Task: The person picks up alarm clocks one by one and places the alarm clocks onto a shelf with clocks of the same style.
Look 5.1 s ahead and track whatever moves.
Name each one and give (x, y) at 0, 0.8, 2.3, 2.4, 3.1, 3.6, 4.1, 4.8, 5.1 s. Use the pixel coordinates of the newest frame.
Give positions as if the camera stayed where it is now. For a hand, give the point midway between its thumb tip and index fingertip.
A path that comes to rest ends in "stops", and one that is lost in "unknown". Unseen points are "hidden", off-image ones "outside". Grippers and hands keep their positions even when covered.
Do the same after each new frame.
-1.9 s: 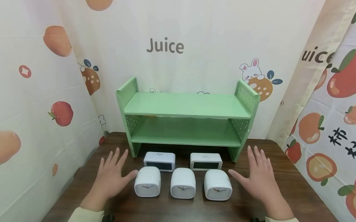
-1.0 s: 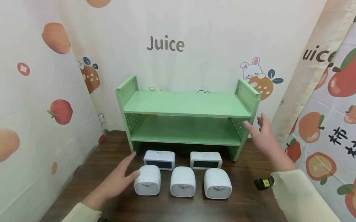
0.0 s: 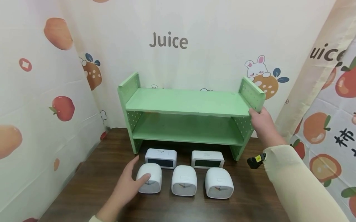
white square analog alarm clock: (149, 178) (149, 178) (150, 176) (150, 174) (153, 152) (152, 125) (152, 100) (159, 81) (159, 82)
left hand: (143, 165) (147, 173) (148, 169) (148, 167) (153, 144) (151, 116) (151, 89) (161, 71) (161, 71)

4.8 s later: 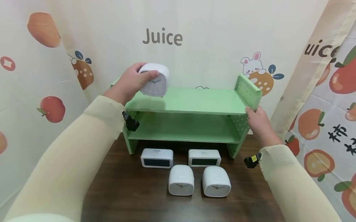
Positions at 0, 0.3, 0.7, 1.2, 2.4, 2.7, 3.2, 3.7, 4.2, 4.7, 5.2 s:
white square analog alarm clock: (154, 80) (153, 81) (153, 84) (151, 87) stops
left hand: (155, 69) (155, 70) (154, 74) (151, 77) (145, 68) (143, 64) (150, 81) (156, 111) (148, 131) (156, 145) (168, 159)

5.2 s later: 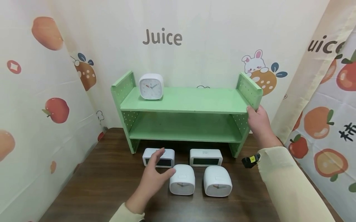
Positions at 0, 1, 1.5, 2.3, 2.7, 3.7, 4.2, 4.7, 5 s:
white square analog alarm clock: (182, 180) (182, 179) (182, 179) (182, 179) (183, 179) (178, 172) (179, 159) (182, 141) (186, 129)
left hand: (169, 159) (179, 168) (181, 172) (182, 172) (182, 172) (177, 163) (177, 151) (180, 132) (185, 119)

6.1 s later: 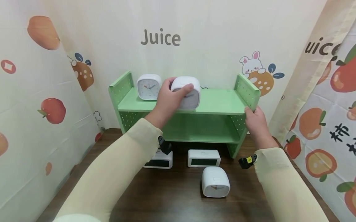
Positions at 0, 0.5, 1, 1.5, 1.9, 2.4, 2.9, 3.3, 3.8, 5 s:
left hand: (185, 81) (184, 77) (187, 76) (186, 78) (187, 78) (184, 74) (185, 66) (189, 63) (188, 64) (115, 84)

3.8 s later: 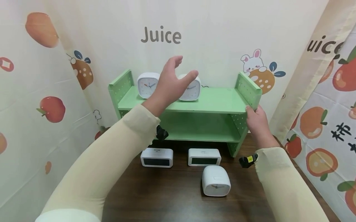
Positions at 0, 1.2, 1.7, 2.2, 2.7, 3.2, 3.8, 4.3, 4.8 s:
left hand: (189, 62) (114, 83) (123, 95) (122, 97) stops
right hand: (250, 101) (256, 122) (243, 143) (233, 156) (223, 166) (221, 178) stops

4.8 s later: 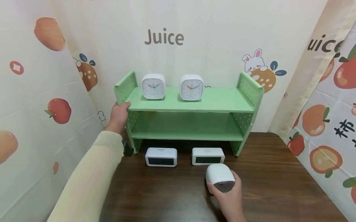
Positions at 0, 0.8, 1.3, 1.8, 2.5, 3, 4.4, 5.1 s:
white square analog alarm clock: (220, 178) (227, 166) (234, 141) (236, 114) (234, 92) (229, 89) stops
right hand: (222, 177) (229, 165) (238, 139) (240, 110) (235, 85) (230, 82) (228, 83) (238, 88)

